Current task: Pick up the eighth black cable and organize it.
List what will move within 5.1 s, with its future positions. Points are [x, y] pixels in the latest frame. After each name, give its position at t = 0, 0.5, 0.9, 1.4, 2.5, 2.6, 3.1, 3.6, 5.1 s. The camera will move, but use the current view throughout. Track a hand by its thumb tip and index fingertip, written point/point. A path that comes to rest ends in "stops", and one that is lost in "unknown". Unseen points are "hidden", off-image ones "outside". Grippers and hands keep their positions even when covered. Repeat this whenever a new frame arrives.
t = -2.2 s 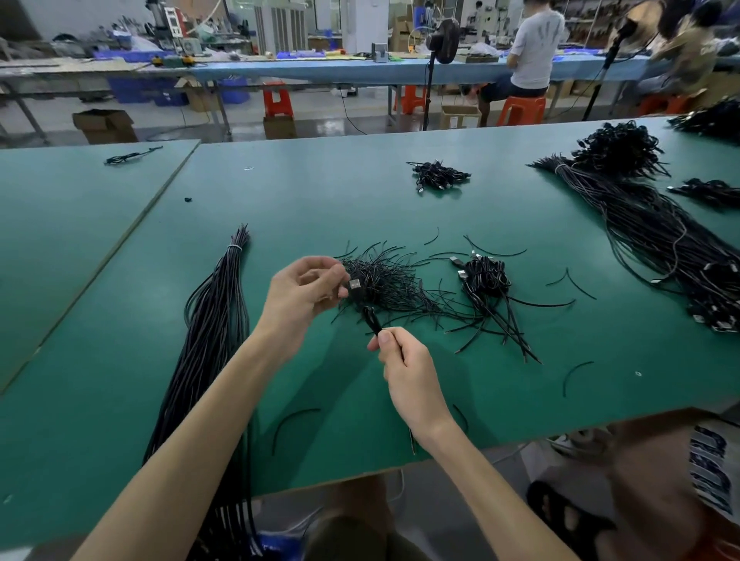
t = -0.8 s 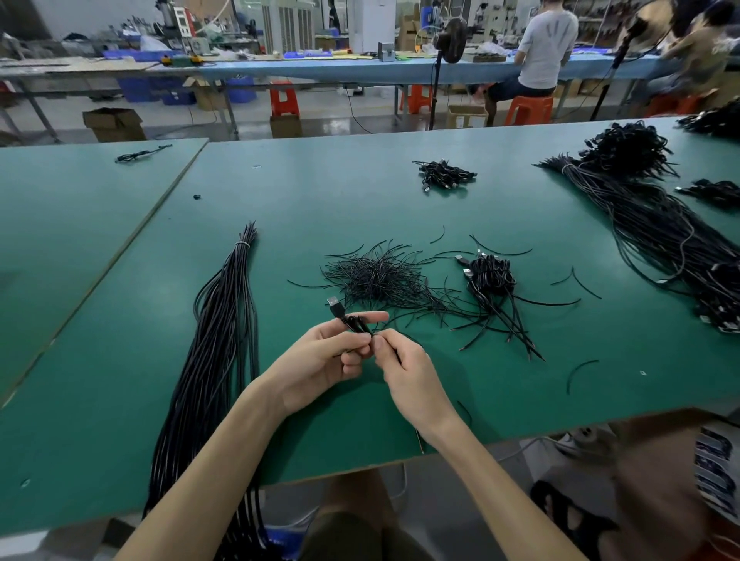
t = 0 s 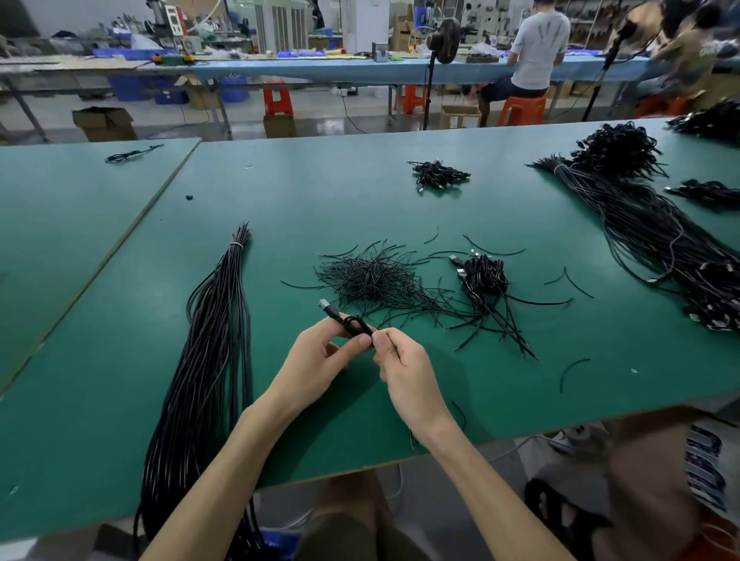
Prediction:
coiled black USB cable: [363, 329] [360, 330] [367, 331] [368, 332] [366, 336] [366, 336] [367, 335] [362, 335] [378, 332]
left hand: [364, 338]/[373, 331] [365, 333]/[362, 348] [366, 346]/[372, 329] [365, 345]/[375, 332] [364, 340]/[358, 346] [365, 341]/[364, 344] [370, 348]/[377, 340] [364, 346]/[367, 349] [375, 339]/[364, 339]
right hand: [377, 330]/[370, 358] [375, 331]/[371, 362] [383, 325]/[362, 339] [383, 327]/[364, 336] [376, 323]/[363, 365] [377, 325]/[371, 366] [379, 323]/[375, 365] [373, 323]/[370, 371] [388, 323]/[400, 367]

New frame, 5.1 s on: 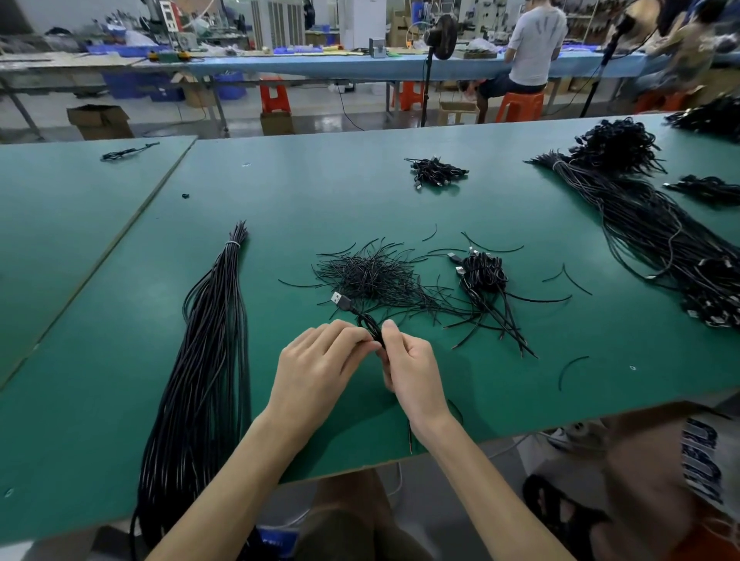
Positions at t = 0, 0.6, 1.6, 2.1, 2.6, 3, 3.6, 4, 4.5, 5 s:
coiled black USB cable: [375, 331] [363, 330] [363, 338] [377, 331] [371, 336] [336, 304] [378, 332] [374, 326] [376, 341] [380, 347]
thin black twist tie: hidden hidden hidden hidden hidden [332, 307] [371, 334] [365, 331] [369, 337] [373, 345]
left hand: [372, 337]/[361, 338] [351, 323]/[354, 343] [362, 340]/[358, 354] [366, 343]/[368, 341] [365, 340]/[364, 358] [327, 309]/[331, 314] [366, 336]/[365, 340] [356, 330]/[359, 332] [362, 333]/[358, 342] [365, 343]/[355, 356]
right hand: [385, 321]/[398, 366] [370, 328]/[363, 359] [372, 340]/[368, 339] [386, 328]/[380, 343] [379, 341]/[376, 333] [389, 320]/[383, 331] [372, 336]/[370, 328] [375, 325]/[368, 333] [369, 333]/[385, 312] [374, 351]/[380, 339]

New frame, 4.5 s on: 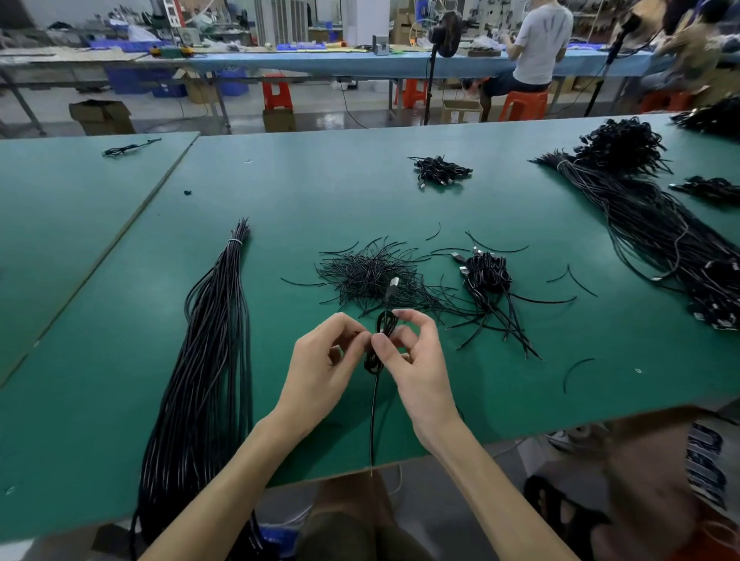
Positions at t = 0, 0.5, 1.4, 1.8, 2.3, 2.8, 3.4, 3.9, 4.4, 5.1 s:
coiled black USB cable: [380, 341] [384, 347] [376, 325] [379, 338] [370, 344] [366, 356] [371, 341] [376, 333] [370, 341] [367, 345]
thin black twist tie: [373, 337] [377, 344] [367, 332] [364, 334] [363, 346] [356, 352] [365, 338] [371, 334] [370, 341] [371, 346]
left hand: [366, 333]/[362, 342] [369, 343]/[359, 355] [359, 332]/[355, 341] [356, 346]/[352, 351] [354, 343]/[348, 353] [348, 342]/[344, 352] [357, 332]/[353, 339] [367, 332]/[366, 342] [369, 332]/[375, 333] [372, 336]/[376, 338]
right hand: [373, 333]/[389, 312] [378, 351]/[384, 339] [388, 321]/[357, 351] [391, 317]/[365, 347] [369, 349]/[360, 331] [368, 362]/[351, 349] [364, 346]/[381, 333] [372, 346]/[381, 338] [369, 347]/[379, 352] [367, 354]/[384, 361]

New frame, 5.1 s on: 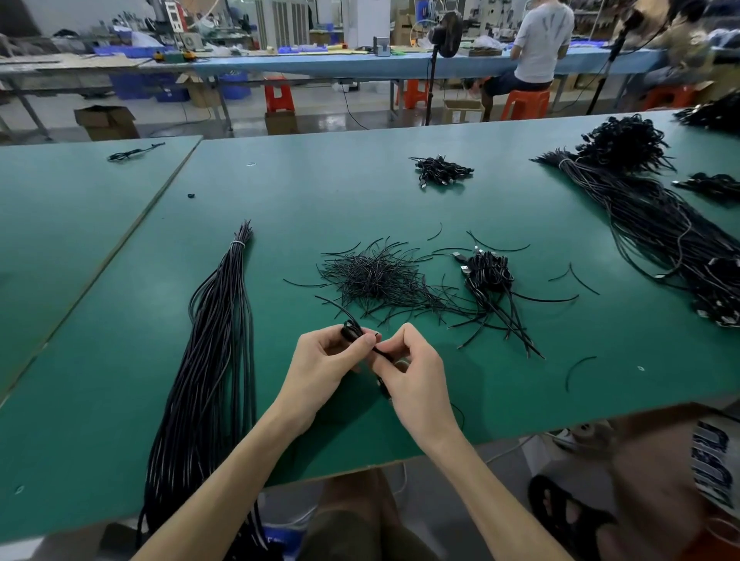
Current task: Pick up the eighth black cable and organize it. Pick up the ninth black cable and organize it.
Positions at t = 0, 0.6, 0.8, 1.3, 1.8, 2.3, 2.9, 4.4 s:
coiled black USB cable: [369, 345] [367, 339] [360, 331] [369, 336] [366, 345] [387, 332] [377, 292] hidden
thin black twist tie: [372, 346] [367, 339] [363, 332] [369, 336] [366, 345] [385, 331] hidden hidden
left hand: [373, 335]/[377, 337] [363, 330]/[363, 316] [359, 326]/[358, 314] [364, 326]/[368, 331] [360, 338]/[364, 340] [366, 329]/[349, 317] [375, 303]/[373, 301] [229, 308]/[218, 297]
right hand: [369, 353]/[385, 360] [358, 345]/[376, 338] [373, 332]/[372, 341] [371, 342]/[381, 342] [360, 353]/[379, 356] [387, 337]/[399, 331] [396, 332]/[409, 322] [369, 354]/[371, 346]

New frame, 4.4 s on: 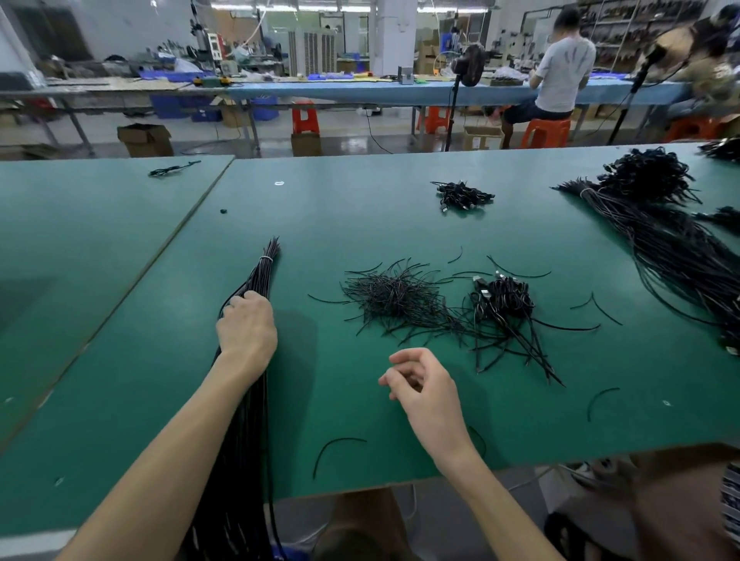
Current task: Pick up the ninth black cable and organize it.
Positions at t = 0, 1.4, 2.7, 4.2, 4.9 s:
black USB cable: [256, 296] [381, 378] [359, 343] [365, 456] [370, 443]
left hand: [255, 320]/[245, 309] [414, 336]/[407, 342] [333, 320]/[329, 282] [337, 317]/[357, 322] [314, 291]/[318, 316]
right hand: [390, 372]/[392, 364] [378, 375]/[379, 390] [441, 352]/[437, 372] [438, 348]/[429, 339] [397, 359]/[392, 352]

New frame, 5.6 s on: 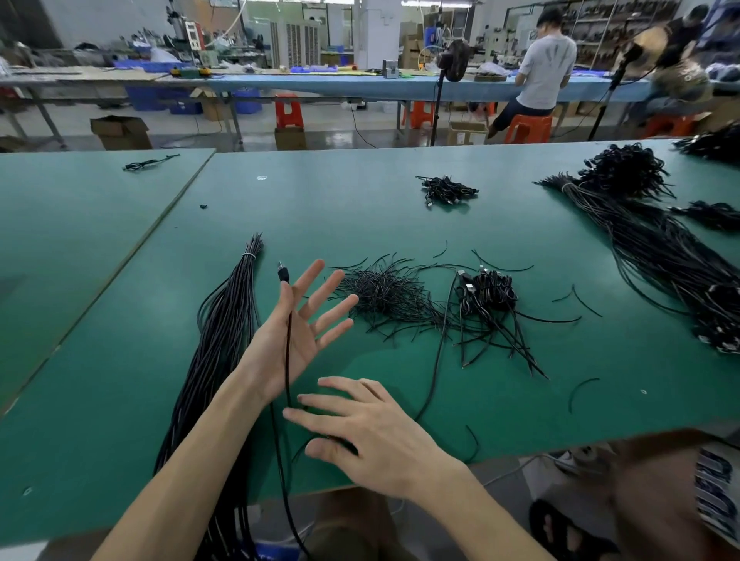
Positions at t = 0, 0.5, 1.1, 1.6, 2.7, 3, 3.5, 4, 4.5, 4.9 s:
black USB cable: [342, 441] [347, 434] [358, 373] [360, 372] [364, 363] [373, 358] [377, 357] [363, 360] [356, 347] [337, 349]
left hand: [289, 280]/[320, 265] [268, 280]/[300, 269] [253, 280]/[272, 299] [248, 281]/[282, 284] [271, 281]/[271, 304] [337, 320]/[318, 376] [365, 344]/[375, 334] [364, 337]/[379, 338] [355, 323]/[361, 368] [327, 306]/[366, 328]
right hand: [306, 438]/[288, 402] [312, 422]/[301, 381] [372, 378]/[355, 373] [372, 377]/[358, 370] [381, 371]/[367, 367] [397, 363]/[383, 361] [385, 361]/[375, 361] [367, 369]/[360, 368] [361, 356]/[350, 346] [342, 352]/[333, 368]

